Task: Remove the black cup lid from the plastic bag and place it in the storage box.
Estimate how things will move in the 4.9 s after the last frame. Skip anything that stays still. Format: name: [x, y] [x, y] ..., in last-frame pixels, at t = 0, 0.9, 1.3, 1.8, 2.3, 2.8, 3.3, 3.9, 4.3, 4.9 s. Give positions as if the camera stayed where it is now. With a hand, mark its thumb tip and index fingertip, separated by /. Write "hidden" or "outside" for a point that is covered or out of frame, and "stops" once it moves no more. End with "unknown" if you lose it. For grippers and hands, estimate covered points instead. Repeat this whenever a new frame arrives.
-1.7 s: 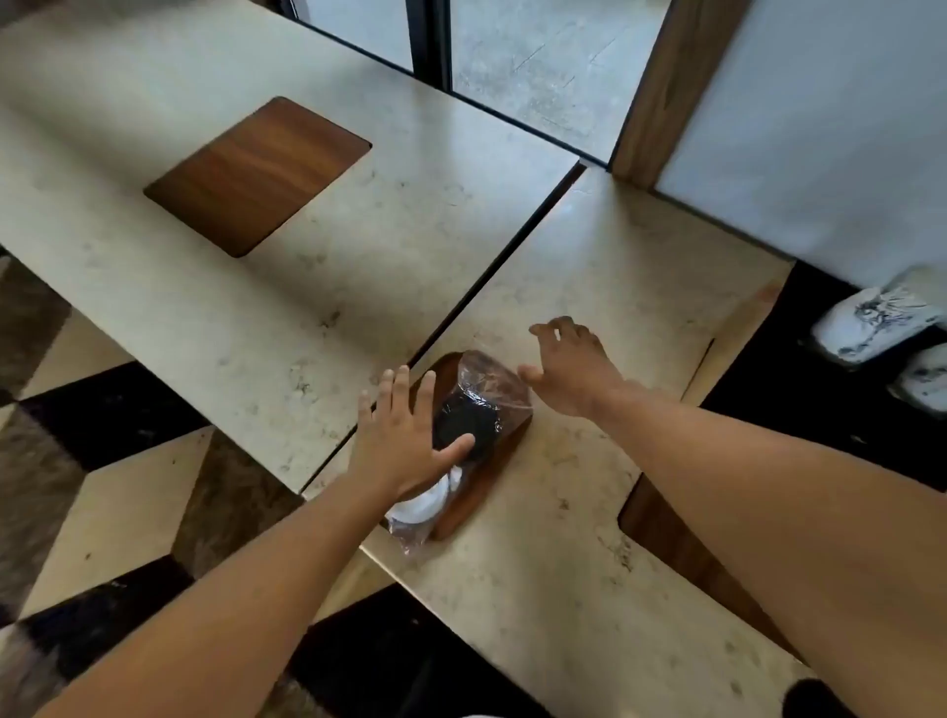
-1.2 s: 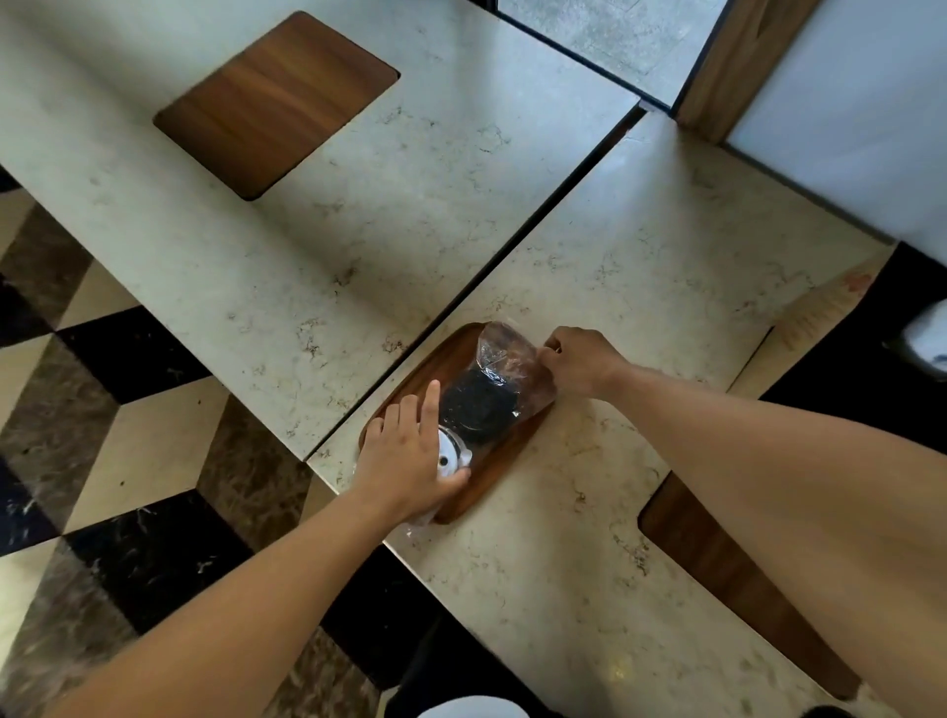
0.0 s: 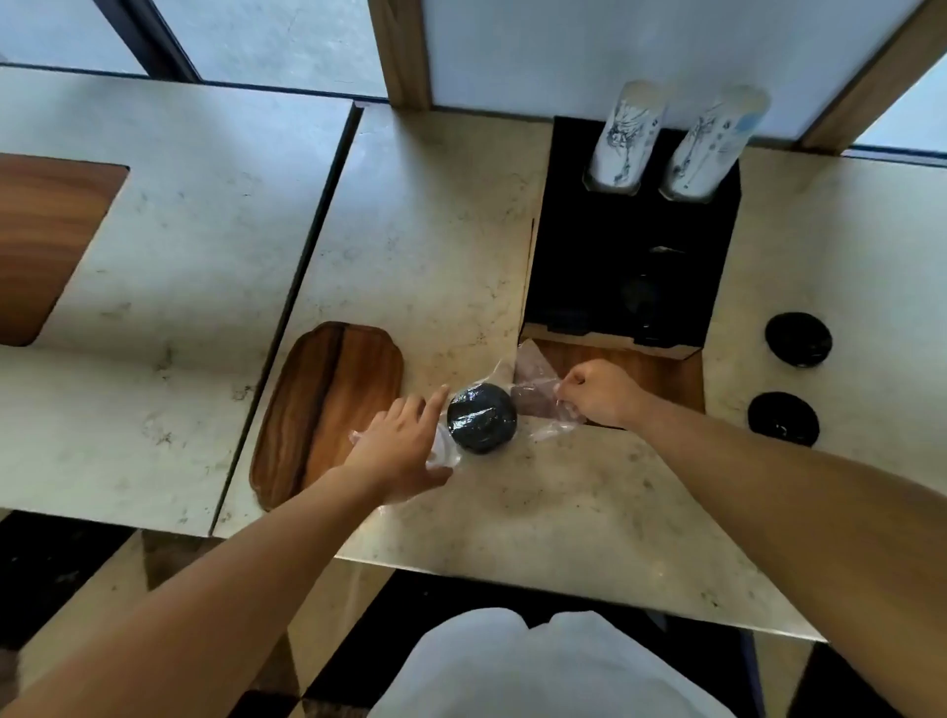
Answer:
clear plastic bag: [488, 417] [562, 458] [573, 458] [582, 462] [580, 464] [583, 466] [589, 466] [568, 460] [556, 459] [536, 456]
black cup lid stack: [481, 417] [580, 458] [618, 457] [618, 457] [618, 457] [618, 457] [618, 457] [618, 457] [618, 457] [598, 454]
white cup lid stack: [441, 449] hidden hidden [467, 441] stops
left hand: [459, 471]/[446, 384] [489, 494]/[510, 412] [549, 487]/[533, 401] [592, 491]/[567, 412] [588, 489]/[567, 410] [588, 490]/[566, 412] [590, 493]/[568, 409] [559, 498]/[535, 402] [529, 506]/[513, 411] [523, 501]/[508, 418]
right hand: [558, 392]/[562, 405] [623, 467]/[628, 484] [633, 458]/[630, 455] [599, 453]/[616, 459] [608, 449]/[617, 458] [648, 449]/[654, 463] [653, 437]/[665, 425] [608, 447]/[627, 418] [624, 449]/[603, 454] [573, 453]/[576, 455]

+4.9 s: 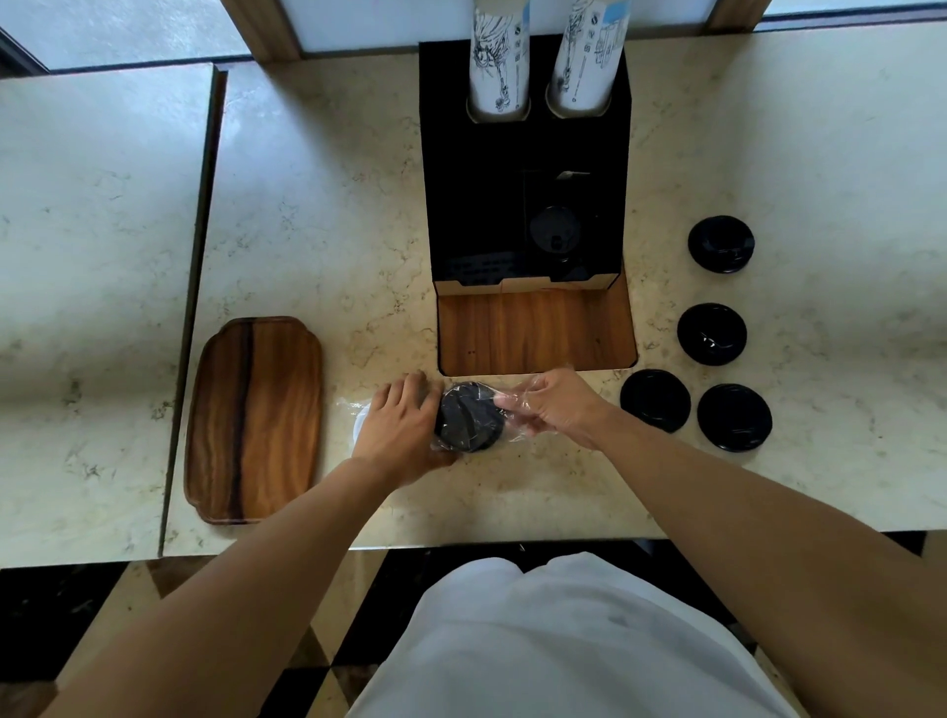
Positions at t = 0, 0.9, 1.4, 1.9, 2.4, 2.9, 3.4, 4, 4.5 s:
clear plastic bag: [459, 417] [457, 417] [463, 414] [473, 403] [485, 396] [479, 390] [483, 383] stops
black cup lid stack: [469, 416] [475, 416] [525, 403] [576, 374] [594, 282] [584, 203] [567, 199] [565, 207] [562, 212]
left hand: [461, 461]/[435, 382] [461, 455]/[434, 378] [463, 449]/[438, 376] [464, 444]/[438, 380] [465, 435]/[440, 368] [466, 424]/[439, 357] stops
right hand: [498, 406]/[505, 407] [495, 409]/[500, 406] [541, 392]/[542, 395] [592, 362]/[589, 373] [605, 296]/[598, 303] [584, 226]/[589, 245] [566, 227]/[580, 245] stops

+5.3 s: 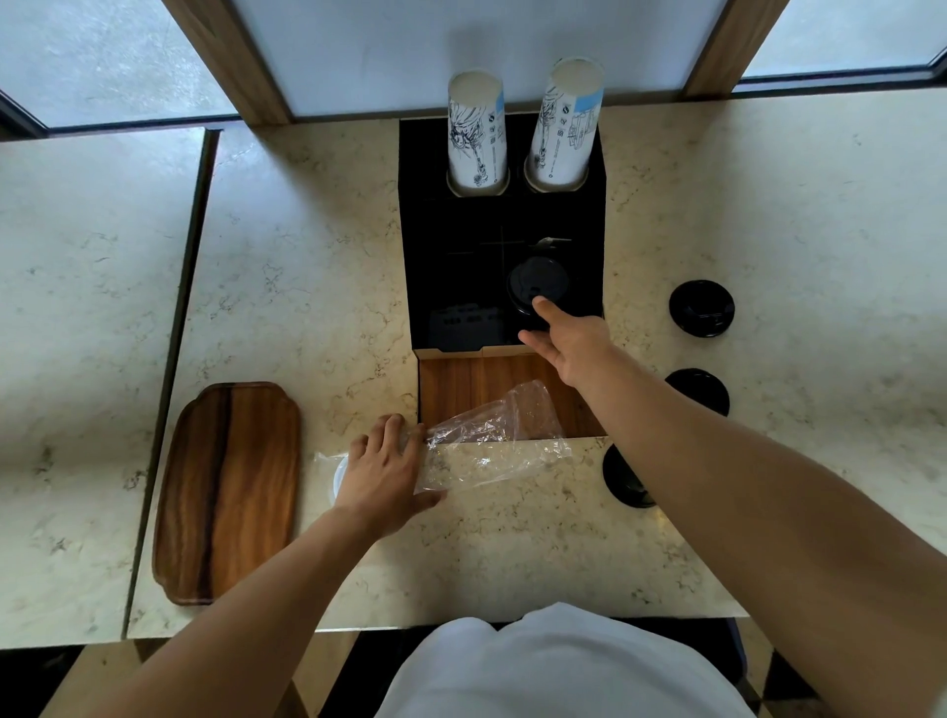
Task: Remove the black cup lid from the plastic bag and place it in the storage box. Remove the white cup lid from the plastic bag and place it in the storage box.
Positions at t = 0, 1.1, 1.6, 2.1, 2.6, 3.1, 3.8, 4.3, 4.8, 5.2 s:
clear plastic bag: [466, 449] [454, 479] [439, 485] [436, 483] [434, 483] [441, 484] [450, 494] [415, 502] [402, 511] [389, 517]
white cup lid stack: [340, 477] [419, 485] [388, 496] [396, 491] [401, 489] [404, 491] [410, 492] [458, 480] [452, 479] [474, 476]
left hand: [445, 491]/[417, 424] [453, 530]/[428, 440] [389, 561]/[348, 459] [383, 553]/[356, 472] [381, 544]/[357, 480] [374, 534]/[361, 486] [348, 525]/[359, 480] [336, 535]/[343, 476] [439, 532]/[407, 455] [433, 529]/[401, 464]
right hand: [533, 300]/[548, 316] [503, 484]/[470, 475] [480, 491]/[445, 492] [439, 479]/[424, 489] [419, 485]/[427, 490] [411, 496]/[418, 505] [438, 488]/[428, 491] [498, 487]/[487, 485] [461, 483]/[474, 495] [483, 476]/[486, 474]

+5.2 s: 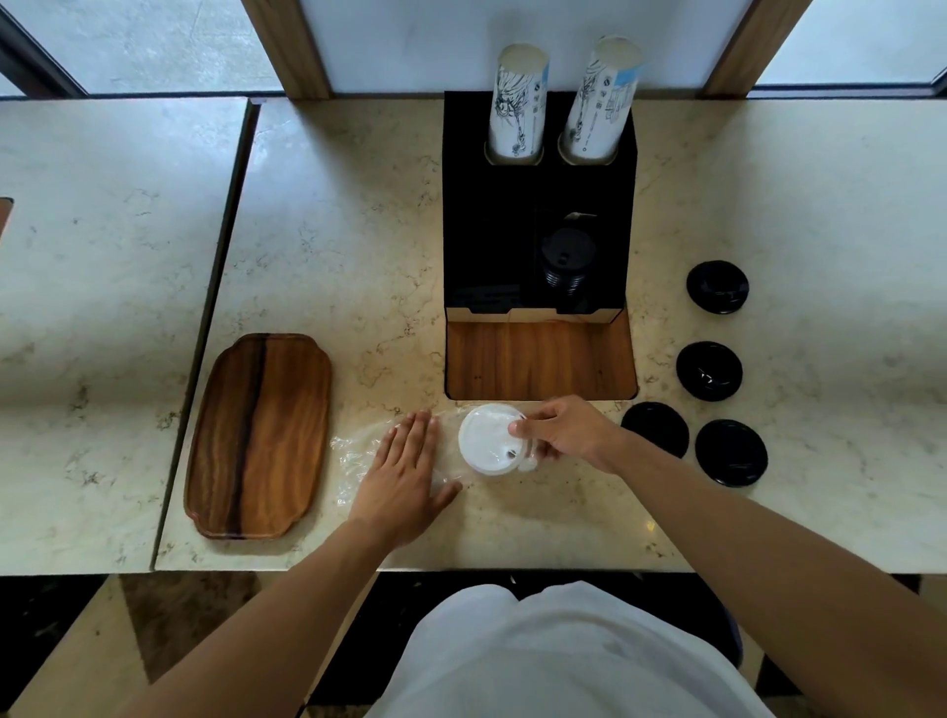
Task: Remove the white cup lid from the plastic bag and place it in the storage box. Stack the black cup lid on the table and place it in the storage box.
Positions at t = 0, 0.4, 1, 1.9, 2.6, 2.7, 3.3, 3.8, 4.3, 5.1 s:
clear plastic bag: [422, 456] [433, 450] [431, 450] [425, 450] [439, 432] stops
white cup lid stack: [493, 438] [522, 421] [549, 358] [490, 259] [485, 255] [487, 252] [481, 265] stops
left hand: [458, 477]/[429, 416] [451, 479]/[412, 415] [436, 473]/[406, 420] [439, 456]/[410, 422] [460, 249]/[453, 264] [469, 244]/[458, 256] [472, 285]/[465, 285] [475, 287]/[468, 283] [470, 275]/[458, 267] [571, 364]/[570, 353]
right hand: [510, 426]/[511, 426] [543, 406]/[546, 406] [573, 349]/[570, 356] [508, 259]/[525, 263] [502, 252]/[523, 257] [503, 252]/[524, 256] [507, 275]/[520, 270] [487, 288]/[504, 279] [515, 274]/[505, 281] [649, 384]/[648, 372]

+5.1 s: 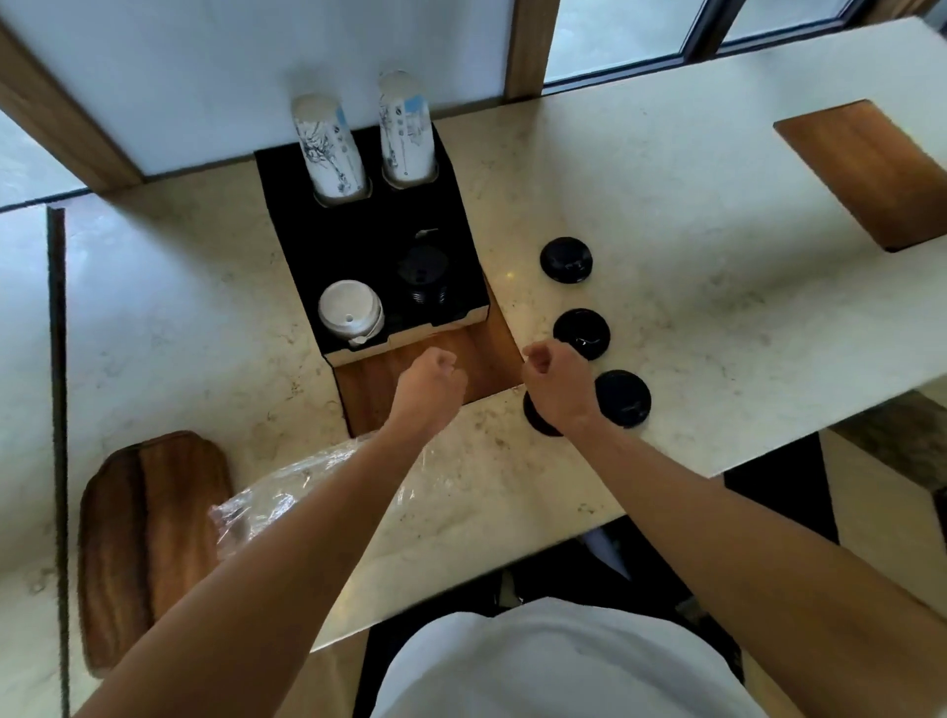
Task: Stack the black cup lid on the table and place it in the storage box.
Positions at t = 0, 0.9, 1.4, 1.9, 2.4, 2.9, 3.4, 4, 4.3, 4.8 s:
black cup lid: [540, 416] [575, 402] [554, 398] [508, 416] [497, 420] [511, 409] [524, 399] hidden hidden hidden
black cup lid: [621, 398] [609, 399] [552, 398] [555, 407] [553, 404] [522, 398] [517, 400] [501, 401] [497, 399] hidden
black cup lid: [582, 333] [582, 333] [582, 333] [582, 333] [582, 333] [582, 333] [582, 333] [574, 332] [568, 321] [515, 389]
left hand: [454, 370]/[453, 360] [539, 385]/[536, 384] [540, 383]/[544, 388] [493, 408]/[489, 407] [478, 413]/[476, 411] [494, 400]/[503, 398] [507, 393]/[515, 396] [491, 395]/[492, 391] [486, 392]/[489, 389] [490, 395]/[511, 387]
right hand: [528, 364]/[525, 353] [619, 422]/[627, 362] [559, 426]/[568, 357] [555, 435]/[560, 363] [558, 428]/[562, 360] [522, 413]/[538, 358] [513, 417]/[528, 368] [573, 355]/[583, 320] [558, 346]/[570, 303] [532, 416]/[511, 327]

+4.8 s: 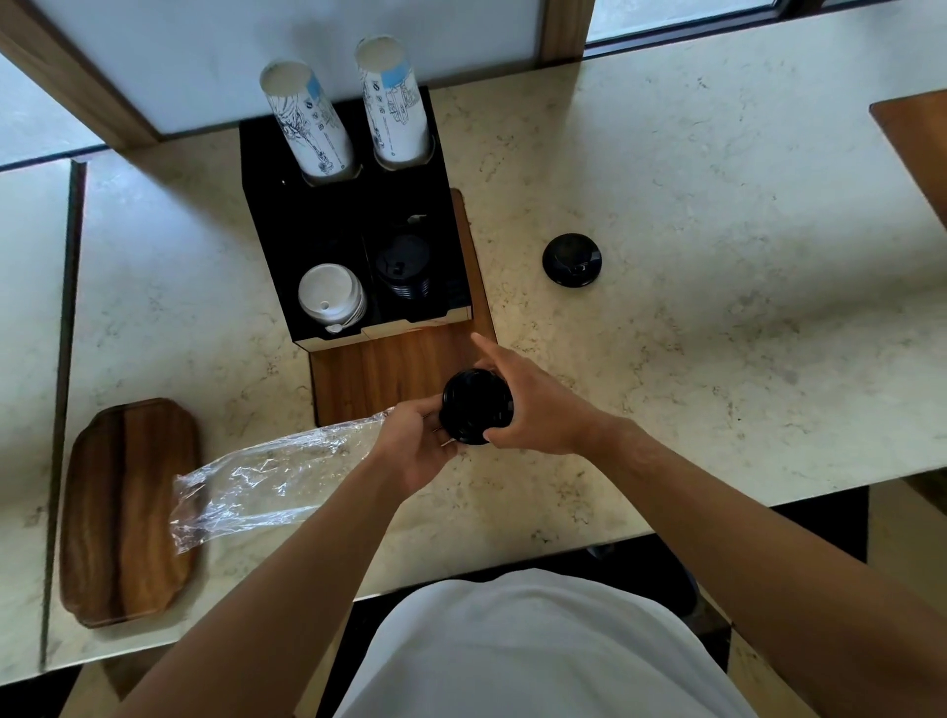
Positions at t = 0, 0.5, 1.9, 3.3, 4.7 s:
black cup lid: [571, 261] [571, 261] [484, 352] [432, 351] [404, 250]
left hand: [449, 406]/[473, 401] [463, 390]/[470, 392] [446, 371]/[464, 362] [404, 358]/[411, 352] [372, 234]/[374, 239]
right hand: [483, 439]/[477, 338] [486, 423]/[479, 335] [469, 379]/[501, 304] [456, 337]/[452, 328] [419, 241]/[435, 237]

